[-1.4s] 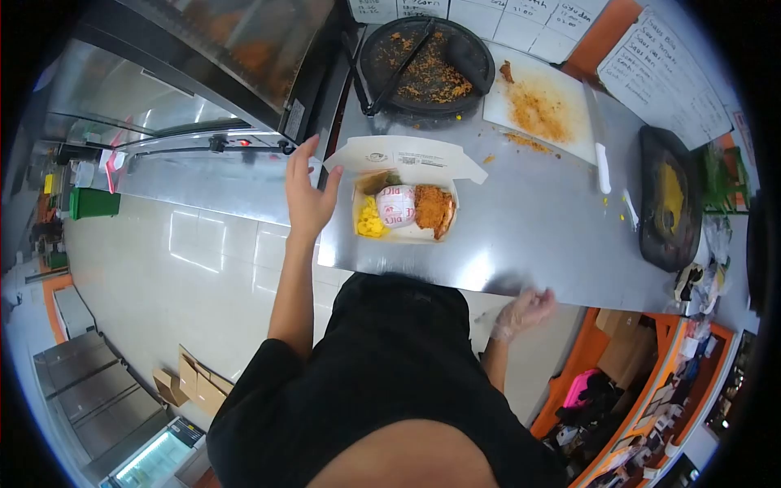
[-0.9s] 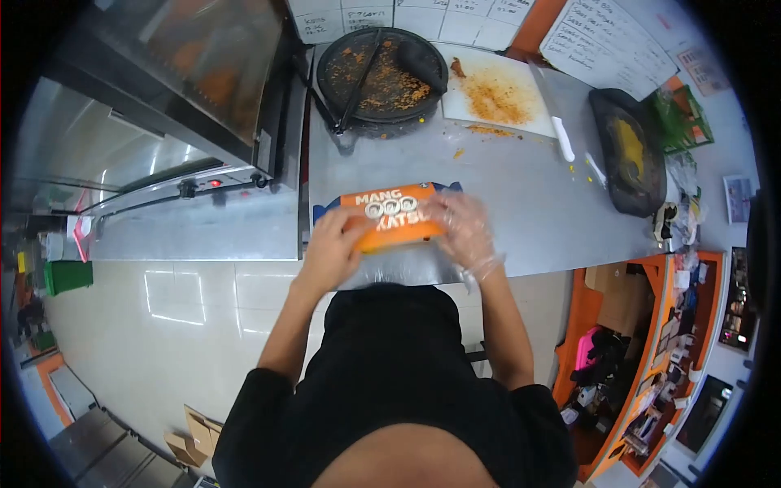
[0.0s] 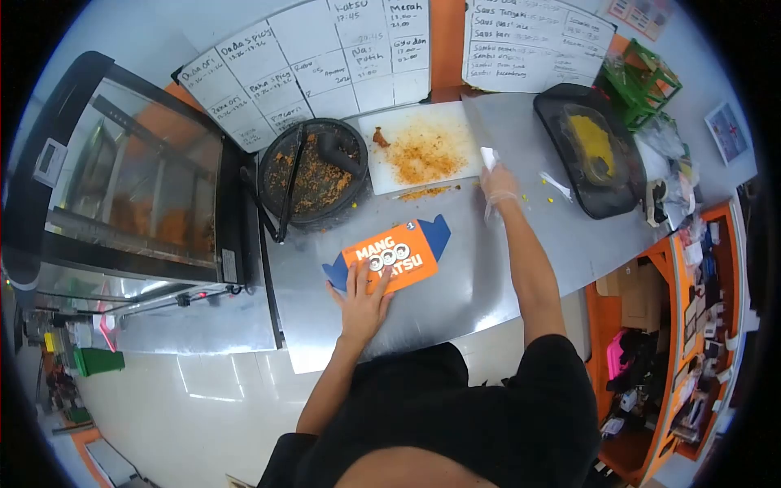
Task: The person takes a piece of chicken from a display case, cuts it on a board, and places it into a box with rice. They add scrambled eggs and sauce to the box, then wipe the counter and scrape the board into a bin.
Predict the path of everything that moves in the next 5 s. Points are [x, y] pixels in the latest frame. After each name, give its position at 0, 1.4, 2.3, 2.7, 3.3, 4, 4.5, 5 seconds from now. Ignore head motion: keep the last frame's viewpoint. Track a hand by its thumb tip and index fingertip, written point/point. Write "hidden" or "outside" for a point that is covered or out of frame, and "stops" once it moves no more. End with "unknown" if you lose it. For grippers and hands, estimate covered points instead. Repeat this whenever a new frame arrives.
white-handled knife: [482, 140] [392, 275] stops
left hand: [391, 292]/[388, 268] [270, 376]/[297, 360] [230, 449]/[228, 443] [275, 468]/[279, 470] [184, 435]/[189, 435] [123, 385]/[127, 386] [114, 386]/[116, 386] [157, 417]/[159, 415]
right hand: [483, 166]/[496, 166] [261, 377]/[252, 343] [217, 399]/[219, 388] [260, 378]/[266, 371] [147, 378]/[149, 378] [115, 360]/[121, 361] [119, 380]/[119, 379] [166, 412]/[175, 405]

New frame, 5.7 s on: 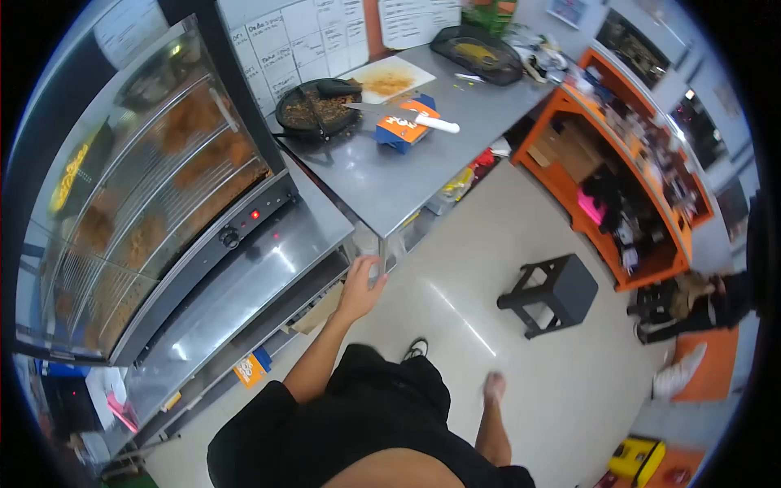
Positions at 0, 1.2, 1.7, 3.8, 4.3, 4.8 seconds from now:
orange and blue takeout box: [405, 126] [401, 130] [369, 161] hidden hidden hidden
black tongs: [311, 120] [325, 90] [391, 85] hidden hidden hidden
left hand: [382, 275]/[377, 259] [393, 141]/[389, 144] [353, 178]/[351, 185] outside outside unknown
right hand: [489, 370]/[489, 372] [321, 112]/[321, 119] [406, 123]/[404, 129] [186, 483]/[188, 478] outside outside

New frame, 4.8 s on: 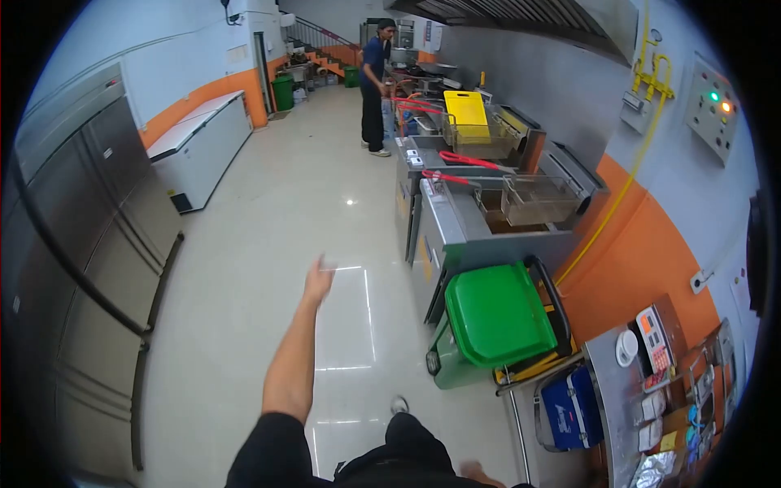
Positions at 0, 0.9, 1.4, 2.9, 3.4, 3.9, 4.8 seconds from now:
left hand: [331, 276]/[320, 262] [374, 77]/[376, 70] [392, 85]/[391, 84] [326, 131]/[327, 134] [343, 111]/[343, 112] [385, 77]/[385, 78] [387, 88]/[389, 88]
right hand: [458, 456]/[459, 458] [411, 281]/[406, 283] [403, 248]/[399, 249] [382, 121]/[382, 125] [379, 110]/[378, 112] [379, 104]/[379, 105] [344, 110]/[342, 112]

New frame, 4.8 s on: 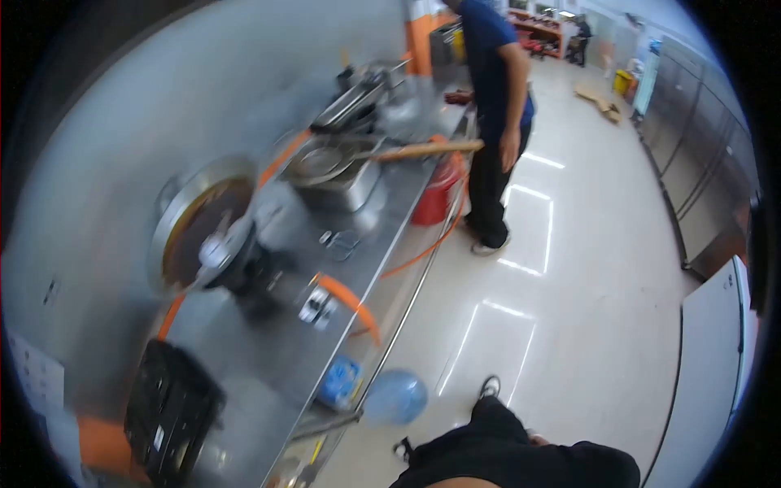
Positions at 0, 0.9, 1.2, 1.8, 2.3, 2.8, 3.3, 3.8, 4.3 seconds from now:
magenta cloth: hidden [617, 201] [622, 163] [585, 93] [568, 70] [552, 57] [547, 53] [528, 41] [528, 35]
left hand: [310, 470]/[299, 472] [612, 203]/[609, 203] [618, 159]/[615, 163] [579, 97]/[578, 99] [560, 71]/[558, 72] [544, 61]/[543, 61] [538, 52]/[537, 54] [524, 39]/[525, 39] [524, 31]/[527, 31]
right hand: [516, 437]/[518, 437] [615, 217]/[622, 203] [619, 173]/[614, 168] [590, 99]/[586, 99] [570, 76]/[572, 76] [558, 57]/[556, 57] [555, 55]/[554, 54] [536, 41]/[536, 41] [535, 37]/[535, 36]

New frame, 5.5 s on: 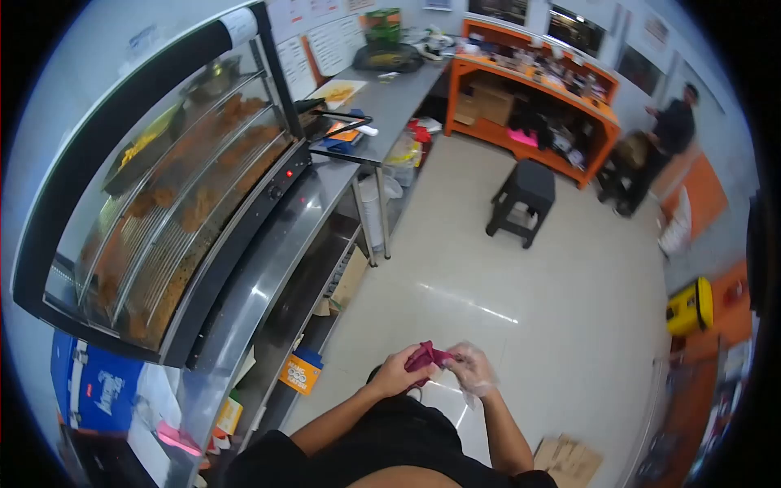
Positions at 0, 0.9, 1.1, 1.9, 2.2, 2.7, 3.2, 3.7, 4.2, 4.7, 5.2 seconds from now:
white-handled knife: [351, 126] [351, 126] [351, 126] [351, 126] [351, 126] [351, 126] [351, 126] [351, 126] [351, 119] [383, 93] [395, 77]
magenta cloth: [426, 360] [392, 111] stops
left hand: [429, 363]/[424, 358] [413, 101]/[397, 103] [445, 109]/[437, 109] [386, 168]/[382, 171] [364, 165]/[361, 164] [300, 184]/[292, 190] [308, 178]/[296, 189] [368, 110]/[354, 113] [361, 120]/[357, 124] [364, 100]/[356, 97] [335, 100]/[329, 104]
right hand: [447, 362]/[446, 357] [460, 139]/[460, 143] [433, 120]/[431, 126] [392, 146]/[385, 156] [378, 148]/[367, 157] [401, 117]/[392, 119] [391, 96]/[387, 96] [385, 121]/[380, 129] [373, 114]/[375, 119] [403, 93]/[403, 96] [409, 79]/[407, 75]

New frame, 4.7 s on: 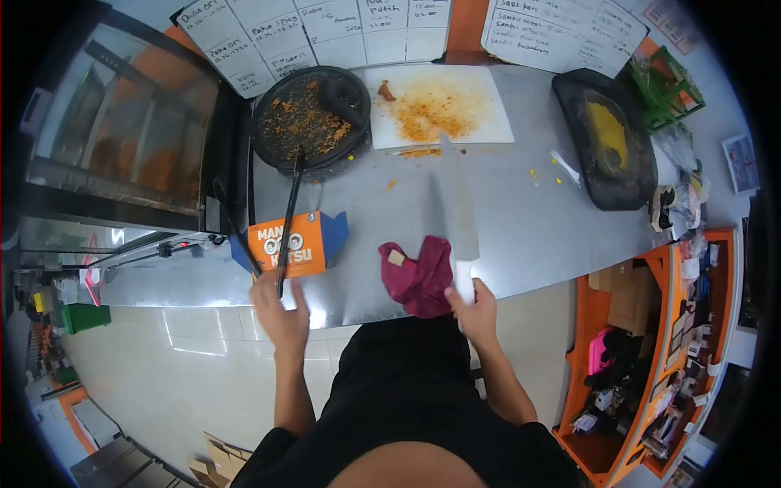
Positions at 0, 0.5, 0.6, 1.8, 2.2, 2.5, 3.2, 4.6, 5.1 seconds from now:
white-handled knife: [460, 226] [555, 196] [555, 191] [557, 179] stops
magenta cloth: [417, 277] [417, 277] [417, 277] [508, 173] [505, 116] [525, 136] [516, 94] [384, 152] [427, 134]
white cutting board: [437, 106] [437, 106] [437, 106] [437, 105] [445, 115] [455, 139] [451, 246] [427, 376] [429, 364]
left hand: [299, 278]/[282, 266] [384, 139]/[369, 134] [386, 145]/[370, 140] [395, 130]/[370, 127] [392, 125]/[380, 136] [395, 155]/[400, 153] [398, 311]/[386, 294] [381, 425]/[373, 410] [373, 396]/[373, 382]
right hand: [447, 294]/[454, 286] [555, 234]/[567, 224] [559, 231]/[570, 221] [510, 159]/[513, 146] [507, 101]/[515, 102] [526, 124]/[530, 123] [515, 89]/[519, 77] [393, 142]/[382, 127] [435, 139]/[431, 124]

